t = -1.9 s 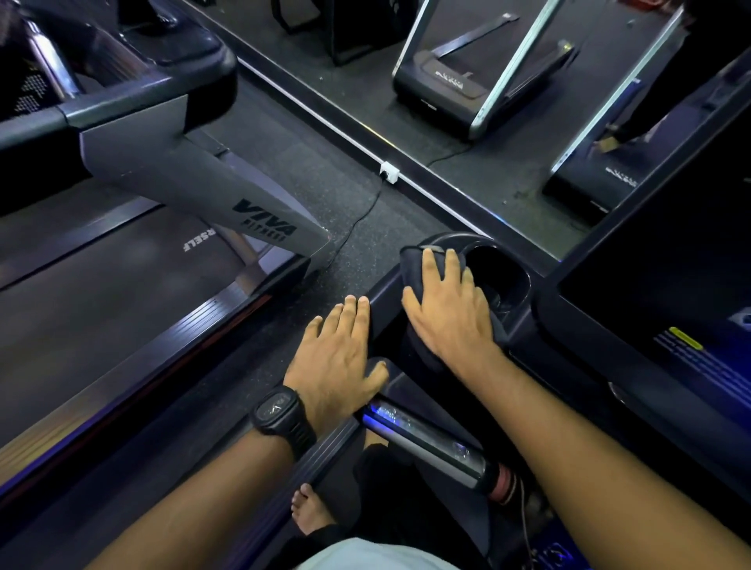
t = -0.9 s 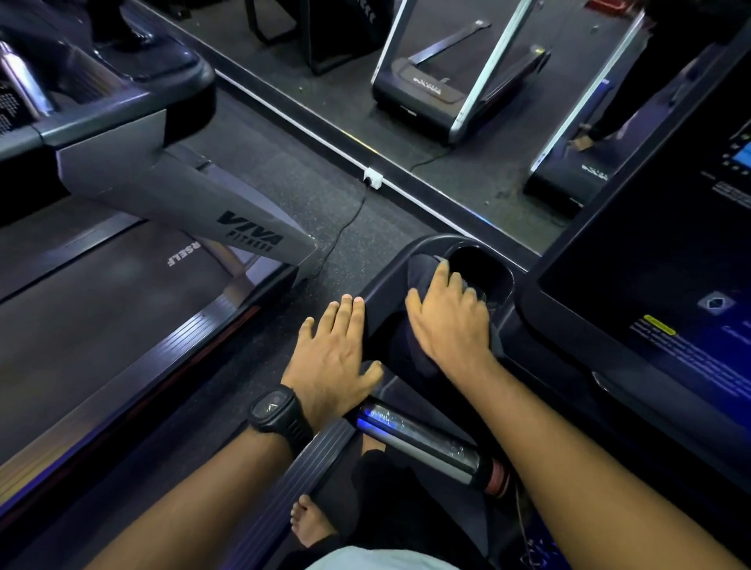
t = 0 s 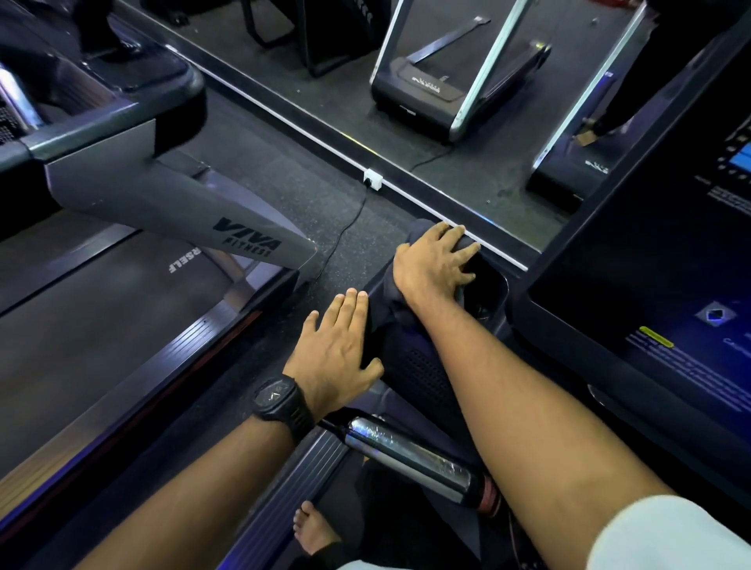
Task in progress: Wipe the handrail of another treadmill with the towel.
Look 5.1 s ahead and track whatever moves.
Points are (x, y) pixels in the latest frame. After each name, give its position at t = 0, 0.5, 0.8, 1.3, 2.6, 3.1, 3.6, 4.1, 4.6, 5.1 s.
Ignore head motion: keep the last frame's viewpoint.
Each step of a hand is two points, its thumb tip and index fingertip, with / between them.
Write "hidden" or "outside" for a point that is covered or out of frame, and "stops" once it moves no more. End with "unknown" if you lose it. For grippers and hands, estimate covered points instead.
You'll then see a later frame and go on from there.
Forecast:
dark grey towel: (425, 261) (415, 286) (431, 313) (443, 317) (460, 284) (490, 281) (491, 258) (496, 266) (492, 266) (492, 283)
right hand: (408, 248)/(448, 226) (386, 279)/(423, 244) (403, 330)/(415, 274) (418, 318)/(452, 287) (451, 293)/(453, 284) (457, 293)/(457, 289) (455, 271)/(456, 255) (457, 308)/(455, 275) (451, 296)/(450, 276) (455, 315)/(465, 285)

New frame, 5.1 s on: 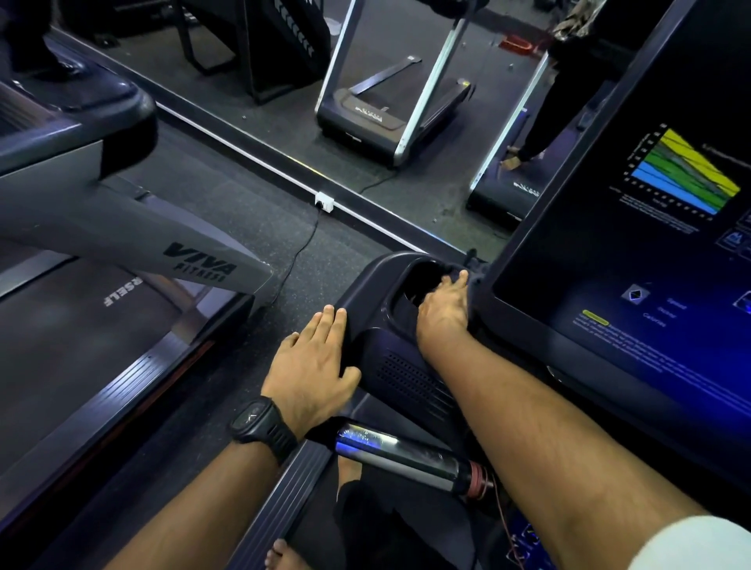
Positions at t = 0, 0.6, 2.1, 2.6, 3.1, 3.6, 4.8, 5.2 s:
dark grey towel: (455, 288) (428, 286) (463, 270) (460, 279) (434, 268) (422, 281) (408, 307) (416, 286)
right hand: (425, 320)/(431, 292) (416, 287)/(405, 278) (431, 309)/(433, 292) (427, 297)/(428, 291) (425, 277)/(434, 249) (420, 297)/(423, 285) (385, 323)/(395, 284) (392, 274)/(412, 277)

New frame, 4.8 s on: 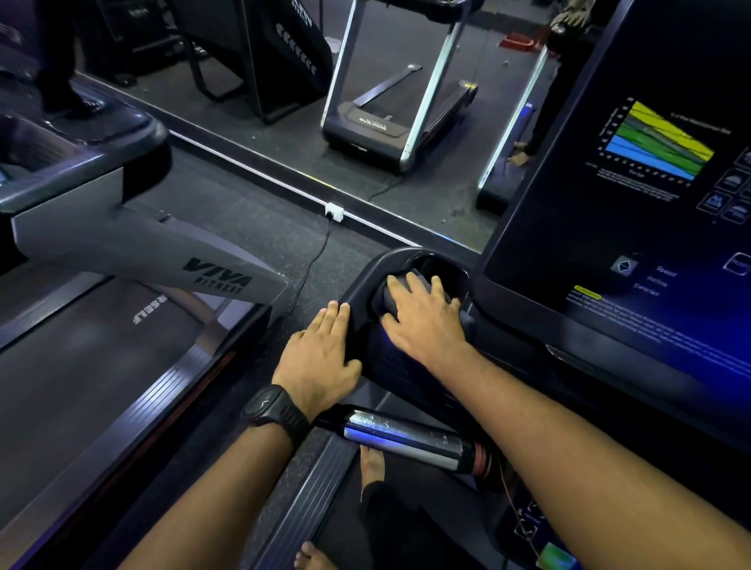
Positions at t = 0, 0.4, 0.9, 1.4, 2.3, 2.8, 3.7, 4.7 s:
dark grey towel: (408, 300) (415, 279) (418, 312) (419, 317) (417, 325) (426, 352) (419, 358) (418, 365)
left hand: (352, 355)/(342, 297) (351, 356)/(342, 299) (351, 358)/(342, 300) (350, 364)/(341, 304) (346, 378)/(341, 312) (345, 378)/(339, 314) (340, 387)/(338, 321) (335, 398)/(334, 328)
right hand: (386, 316)/(394, 278) (390, 269)/(411, 271) (392, 322)/(384, 277) (389, 346)/(379, 293) (387, 367)/(374, 312) (419, 392)/(389, 349) (404, 401)/(379, 358) (414, 404)/(380, 390)

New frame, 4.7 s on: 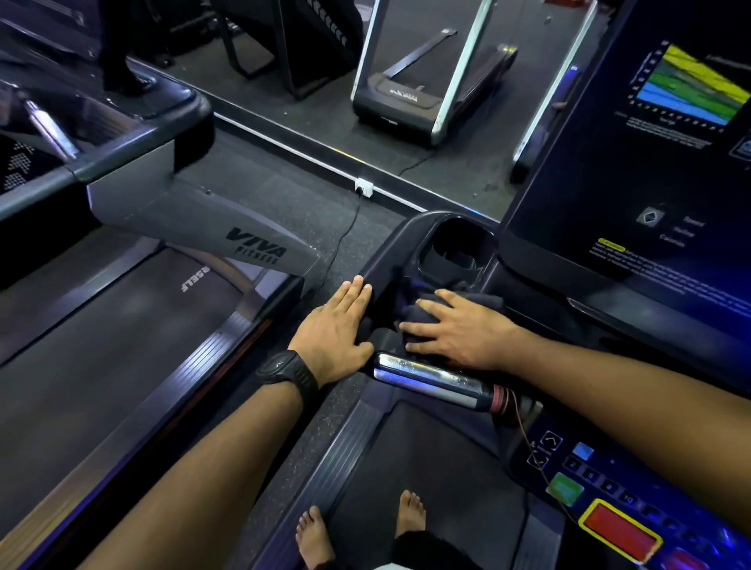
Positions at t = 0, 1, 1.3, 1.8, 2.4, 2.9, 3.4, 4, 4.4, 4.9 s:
dark grey towel: (444, 317) (437, 297) (447, 313) (453, 316) (451, 323) (448, 309) (446, 321) (429, 309) (429, 313) (438, 315)
right hand: (438, 353)/(407, 340) (424, 334)/(397, 298) (437, 351)/(405, 314) (439, 356)/(416, 309) (456, 365)/(413, 339) (455, 353)/(423, 312) (443, 352)/(411, 333) (421, 343)/(393, 302) (423, 342)/(398, 306) (426, 333)/(399, 306)

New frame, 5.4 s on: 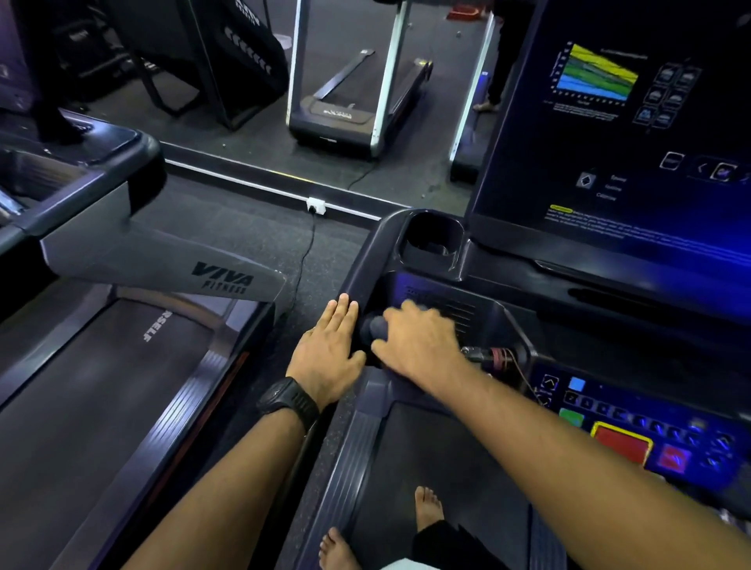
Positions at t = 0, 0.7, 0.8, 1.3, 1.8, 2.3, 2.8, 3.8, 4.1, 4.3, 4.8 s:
dark grey towel: (401, 334) (399, 338) (396, 343) (399, 348) (407, 336) (407, 350) (417, 336) (429, 341) (437, 342) (440, 354) (446, 342)
left hand: (356, 348)/(352, 296) (350, 362)/(346, 310) (350, 365)/(346, 312) (351, 371)/(344, 315) (351, 369)/(345, 315) (360, 369)/(348, 312) stops
right hand: (378, 339)/(390, 322) (364, 335)/(387, 330) (366, 360)/(391, 343) (368, 361)/(393, 346) (377, 328)/(399, 329) (379, 372)/(402, 348) (388, 330)/(412, 332) (403, 335)/(427, 334) (408, 345)/(434, 342) (410, 360)/(436, 349) (419, 339)/(442, 340)

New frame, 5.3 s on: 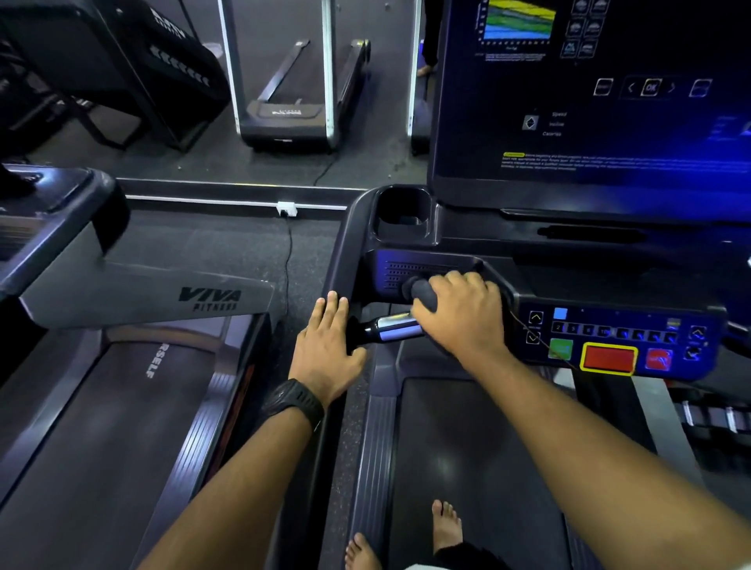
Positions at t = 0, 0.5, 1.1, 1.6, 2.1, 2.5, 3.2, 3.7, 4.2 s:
dark grey towel: (446, 299) (452, 307) (437, 307) (411, 308) (399, 319) (391, 315) (409, 314) (354, 397) (344, 388)
left hand: (358, 347)/(339, 296) (358, 344)/(340, 293) (358, 345)/(339, 294) (354, 350)/(337, 298) (353, 349)/(336, 297) (347, 347)/(336, 296) (345, 366)/(336, 312) (329, 398)/(329, 345) (327, 407)/(328, 351)
right hand: (422, 306)/(441, 303) (429, 320)/(451, 316) (411, 315)/(435, 317) (382, 311)/(407, 310) (362, 310)/(387, 303) (356, 333)/(381, 314) (399, 337)/(397, 302) (337, 385)/(344, 366) (344, 357)/(348, 344)

